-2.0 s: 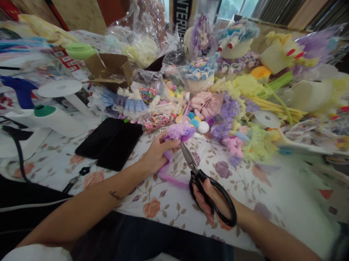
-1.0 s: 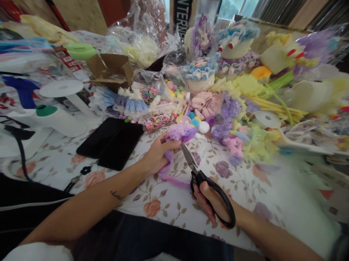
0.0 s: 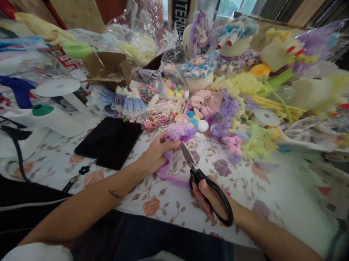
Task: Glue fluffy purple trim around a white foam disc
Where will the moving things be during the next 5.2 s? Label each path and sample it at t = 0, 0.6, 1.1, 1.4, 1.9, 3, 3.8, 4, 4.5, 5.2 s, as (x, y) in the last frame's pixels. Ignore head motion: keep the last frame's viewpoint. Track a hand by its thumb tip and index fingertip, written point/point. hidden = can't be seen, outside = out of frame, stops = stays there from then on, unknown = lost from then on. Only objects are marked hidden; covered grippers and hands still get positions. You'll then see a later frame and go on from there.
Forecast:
black-handled scissors: (199, 177) (199, 176) (199, 177) (199, 175) (200, 174) hidden (207, 155) stops
white foam disc with purple ruffles: (181, 133) (180, 132) (181, 133) (182, 133) (182, 134) (175, 127) (179, 132) (178, 133) (181, 134) (181, 137)
long purple tulle trim strip: (167, 177) (166, 177) (167, 178) (167, 177) (167, 176) (178, 182) (165, 179) (164, 180) (168, 183) (184, 189)
left hand: (183, 141)/(180, 132) (182, 141)/(179, 132) (183, 142)/(180, 132) (182, 143)/(181, 133) (183, 143)/(182, 135) (172, 131)/(171, 128) (181, 142)/(180, 132) (182, 143)/(180, 132) (181, 136)/(178, 132) (185, 146)/(184, 133)

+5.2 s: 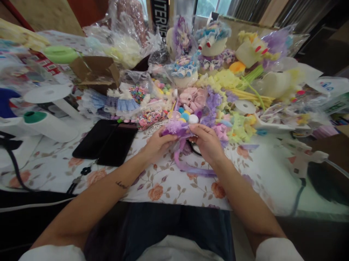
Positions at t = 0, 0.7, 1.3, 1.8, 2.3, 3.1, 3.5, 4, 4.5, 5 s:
white foam disc with purple ruffles: (174, 130) (173, 126) (177, 130) (182, 135) (181, 134) (178, 131) (179, 132) (178, 132) (177, 132) (176, 129)
long purple tulle trim strip: (182, 165) (222, 118) (211, 126) stops
left hand: (179, 136)/(177, 126) (173, 132)/(171, 125) (173, 138)/(177, 124) (178, 145)/(181, 128) (179, 138)/(178, 134) (177, 139)/(177, 132) (179, 142)/(179, 129) (179, 142)/(179, 127) (179, 141)/(179, 128) (177, 139)/(177, 121)
right hand: (190, 126)/(190, 130) (250, 91)/(242, 96) (190, 143)/(187, 139) (185, 143)/(184, 144) (182, 147)/(180, 145) (180, 154)/(177, 146) (182, 148)/(178, 137) (185, 147)/(180, 138) (189, 143)/(185, 135) (304, 174)/(309, 169)

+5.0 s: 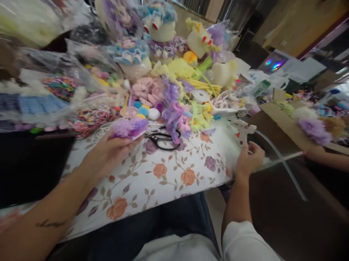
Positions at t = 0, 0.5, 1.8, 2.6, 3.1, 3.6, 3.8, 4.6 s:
white foam disc with purple ruffles: (130, 129) (128, 128) (134, 134) stops
white hot glue gun: (242, 130) hidden (161, 153) stops
left hand: (133, 141)/(130, 120) (131, 139)/(127, 120) (135, 144)/(134, 127) (136, 145)/(135, 131) (135, 145)/(136, 128) (136, 144)/(135, 124) (136, 144)/(134, 123) (136, 145)/(134, 130)

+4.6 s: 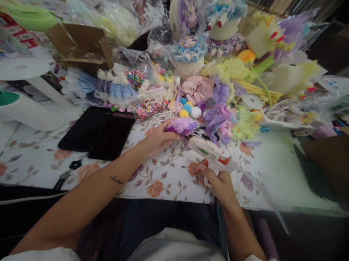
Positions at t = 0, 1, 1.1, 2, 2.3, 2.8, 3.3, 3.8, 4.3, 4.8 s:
left hand: (181, 138)/(181, 123) (180, 136)/(181, 115) (180, 136)/(181, 115) (181, 138)/(181, 120) (181, 138)/(181, 123) (181, 138)/(182, 121) (181, 138)/(182, 124) (181, 138)/(182, 122) (181, 137)/(182, 121) (181, 137)/(182, 117)

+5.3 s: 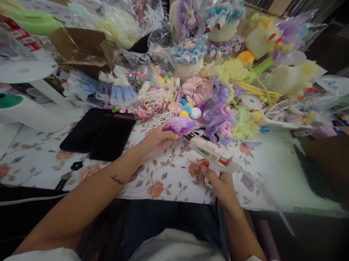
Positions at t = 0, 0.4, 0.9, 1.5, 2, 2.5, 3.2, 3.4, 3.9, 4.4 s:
white foam disc with purple ruffles: (181, 126) (175, 119) (180, 123) (187, 133) (192, 140) (196, 133) stops
white hot glue gun: (214, 155) (270, 162) (307, 153) (312, 157) stops
left hand: (180, 136)/(183, 118) (176, 131)/(178, 110) (180, 134)/(182, 114) (185, 144)/(188, 129) (188, 149)/(194, 134) (180, 129)/(179, 124) (185, 137)/(186, 136) (185, 136)/(186, 136) (188, 138)/(187, 136) (186, 136)/(187, 137)
right hand: (201, 166)/(196, 167) (248, 167)/(239, 164) (293, 155)/(292, 160) (197, 155)/(204, 120) (188, 152)/(193, 134) (191, 144)/(200, 133) stops

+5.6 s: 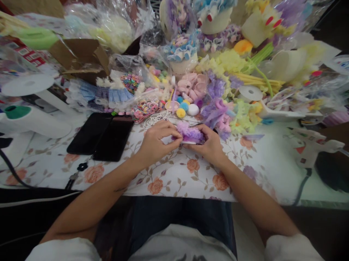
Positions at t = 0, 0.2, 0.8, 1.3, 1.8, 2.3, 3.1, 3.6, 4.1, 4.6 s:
left hand: (181, 137)/(182, 140) (181, 137)/(182, 139) (187, 141)/(186, 131) (188, 151)/(190, 130) (190, 150)/(192, 130) (190, 149)/(190, 130) (192, 149)/(187, 132) (191, 147)/(187, 133) (190, 146)/(187, 132) (190, 147)/(186, 136)

